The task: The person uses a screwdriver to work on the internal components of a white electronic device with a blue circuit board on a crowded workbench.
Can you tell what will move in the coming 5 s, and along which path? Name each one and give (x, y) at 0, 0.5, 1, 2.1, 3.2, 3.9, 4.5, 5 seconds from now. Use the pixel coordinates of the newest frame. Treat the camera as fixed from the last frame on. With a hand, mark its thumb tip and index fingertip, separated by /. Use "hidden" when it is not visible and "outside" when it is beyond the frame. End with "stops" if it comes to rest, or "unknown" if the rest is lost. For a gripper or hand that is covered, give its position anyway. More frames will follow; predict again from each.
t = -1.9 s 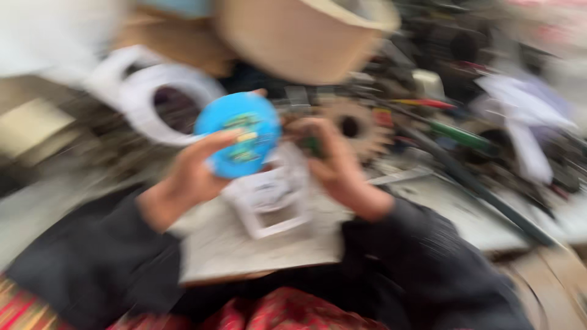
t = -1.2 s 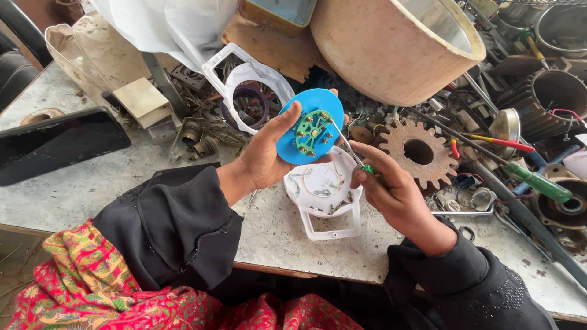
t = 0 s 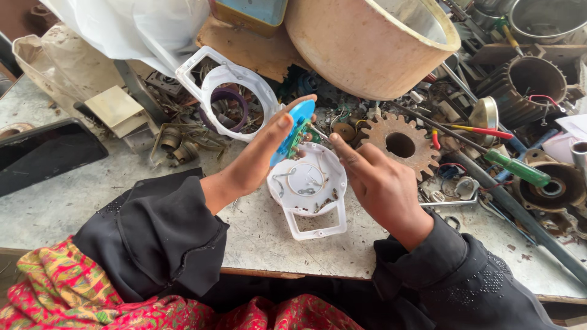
round blue plastic disc: (293, 131) (289, 132) (288, 137) (286, 138) (304, 149) (289, 125) (307, 138) (311, 140)
small green-handled screwdriver: (334, 144) (343, 148) (342, 144) (356, 142) (343, 155) (344, 159) (352, 159) (361, 158)
small green circuit board: (296, 138) (297, 138) (289, 142) (286, 144) (320, 152) (327, 164) (316, 178) (316, 178)
tiny red plastic switch button: hidden hidden hidden hidden hidden (299, 124) (316, 139) (321, 138)
left hand: (288, 120)/(311, 102) (280, 112)/(306, 103) (269, 110)/(307, 109) (269, 113)/(302, 114) (304, 136)/(323, 121) (274, 101)/(308, 98) (291, 112)/(309, 119) (313, 140)/(318, 130)
right hand: (344, 165)/(333, 137) (349, 163)/(341, 141) (356, 168)/(342, 138) (359, 156)/(362, 141) (320, 172)/(326, 134) (320, 178)/(325, 140) (331, 166)/(339, 131) (340, 162)/(348, 130)

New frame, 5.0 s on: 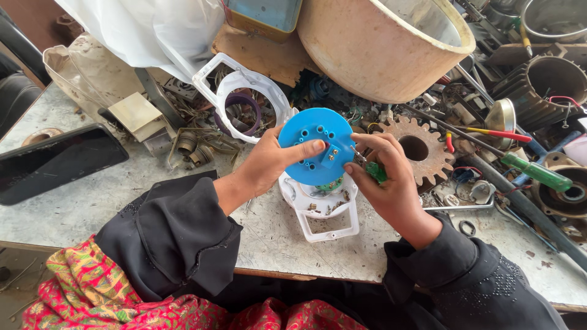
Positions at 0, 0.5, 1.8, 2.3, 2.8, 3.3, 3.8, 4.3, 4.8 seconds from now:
round blue plastic disc: (316, 147) (309, 138) (335, 174) (323, 144) (321, 150) (305, 133) (292, 123) (296, 121) (292, 124)
small green-handled screwdriver: (367, 164) (366, 173) (382, 166) (385, 158) (372, 157) (367, 157) (337, 171) (339, 171) (347, 164)
tiny red plastic switch button: (327, 145) hidden hidden (329, 145) (330, 152) (315, 131) (310, 125) (305, 117) (302, 119)
left hand: (318, 147)/(325, 136) (298, 116)/(316, 125) (320, 150)/(348, 150) (317, 148)/(324, 128) (318, 159)/(329, 136) (307, 138)/(317, 130) (295, 124)/(306, 119) (296, 121)/(308, 118) (292, 121)/(303, 117)
right hand: (347, 168)/(353, 137) (345, 174)/(351, 139) (363, 163)/(362, 148) (364, 154)/(353, 146) (353, 160)/(349, 155) (355, 174)/(357, 150) (336, 186)/(325, 155) (340, 184)/(332, 166) (340, 177)/(337, 155)

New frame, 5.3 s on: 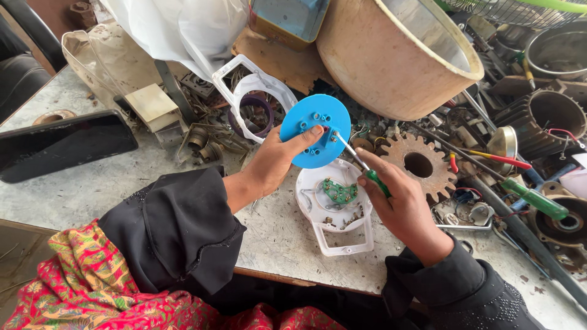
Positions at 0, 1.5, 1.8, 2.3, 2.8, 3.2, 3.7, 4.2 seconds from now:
right hand: (360, 183)/(359, 151) (364, 184)/(363, 159) (365, 188)/(360, 162) (371, 179)/(369, 159) (371, 180)/(368, 159) (370, 182)/(367, 160) (367, 182)/(366, 158) (365, 183)/(366, 159)

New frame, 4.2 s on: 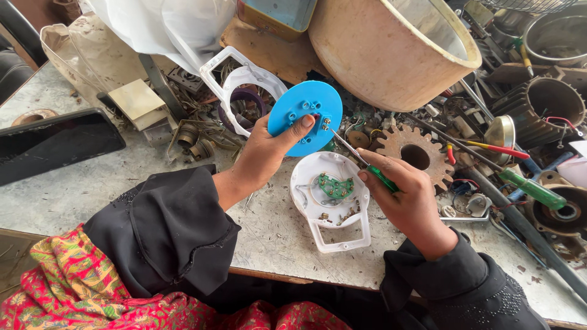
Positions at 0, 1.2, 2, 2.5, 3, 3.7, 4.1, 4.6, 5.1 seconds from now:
round blue plastic disc: (305, 118) (312, 120) (317, 131) (316, 129) (314, 127) (312, 130) (314, 134) (313, 128) (305, 125)
tiny red plastic switch button: (316, 116) hidden hidden (322, 126) (322, 126) (321, 130) (320, 127) stops
left hand: (308, 121)/(317, 120) (320, 136)/(320, 122) (325, 147)/(327, 115) (324, 146)/(322, 121) (321, 144)/(319, 118) (320, 147)/(320, 122) (321, 151)/(323, 115) (323, 149)/(321, 116) (293, 153)/(305, 102)
right hand: (361, 175)/(361, 150) (367, 172)/(355, 159) (361, 175)/(357, 157) (370, 172)/(368, 149) (369, 177)/(359, 162) (368, 179)/(357, 161) (366, 186)/(354, 158) (364, 176)/(358, 147) (366, 176)/(350, 155)

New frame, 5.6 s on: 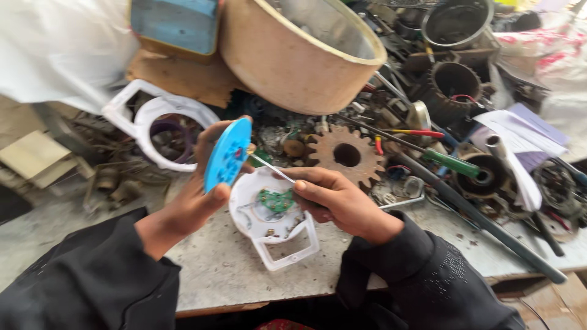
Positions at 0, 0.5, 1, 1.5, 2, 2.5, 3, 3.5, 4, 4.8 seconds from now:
left hand: (220, 191)/(233, 121) (207, 172)/(234, 128) (200, 162)/(236, 126) (214, 170)/(239, 131) (213, 175)/(238, 126) (208, 177)/(243, 124) (231, 179)/(247, 129) (223, 170)/(248, 127) (213, 159)/(249, 128) (226, 179)/(253, 131)
right hand: (299, 184)/(277, 173) (305, 187)/(285, 176) (304, 187)/(286, 178) (303, 190)/(287, 179) (301, 192)/(287, 179) (302, 192)/(287, 181) (294, 198)/(282, 176) (301, 196)/(287, 171) (301, 206)/(285, 180) (294, 202)/(283, 183)

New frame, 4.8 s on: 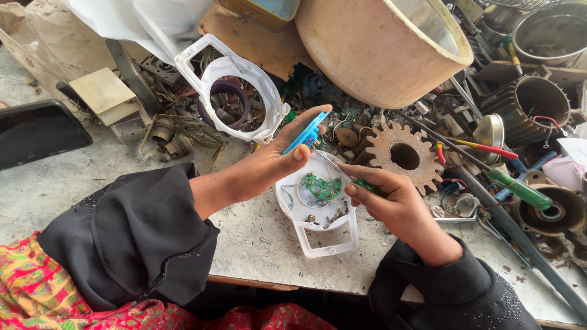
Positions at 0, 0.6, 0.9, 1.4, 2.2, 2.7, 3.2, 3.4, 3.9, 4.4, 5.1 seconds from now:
round blue plastic disc: (305, 134) (306, 136) (307, 139) (307, 138) (291, 128) (288, 129) (289, 126) (290, 127) (295, 131) (297, 133) (301, 136)
small green-handled screwdriver: (355, 181) (355, 181) (355, 182) (337, 163) (362, 174) (362, 175) (358, 175) (355, 175) (350, 179) (350, 182) (336, 167)
left hand: (300, 150)/(327, 107) (302, 154)/(327, 109) (309, 159)/(326, 109) (307, 150)/(323, 110) (275, 109)/(304, 106) (260, 89)/(312, 105) (251, 91)/(319, 93) (264, 103)/(317, 96) (281, 124)/(318, 99) (288, 133)/(320, 106) (298, 157)/(322, 107)
right hand: (349, 189)/(339, 167) (352, 191)/(343, 171) (347, 193)/(340, 166) (347, 187)/(333, 159) (359, 185)/(356, 165) (362, 186)/(355, 162) (360, 186)/(351, 161) (356, 188)/(349, 160) (350, 193)/(342, 162) (353, 198)/(341, 166) (346, 195)/(336, 163)

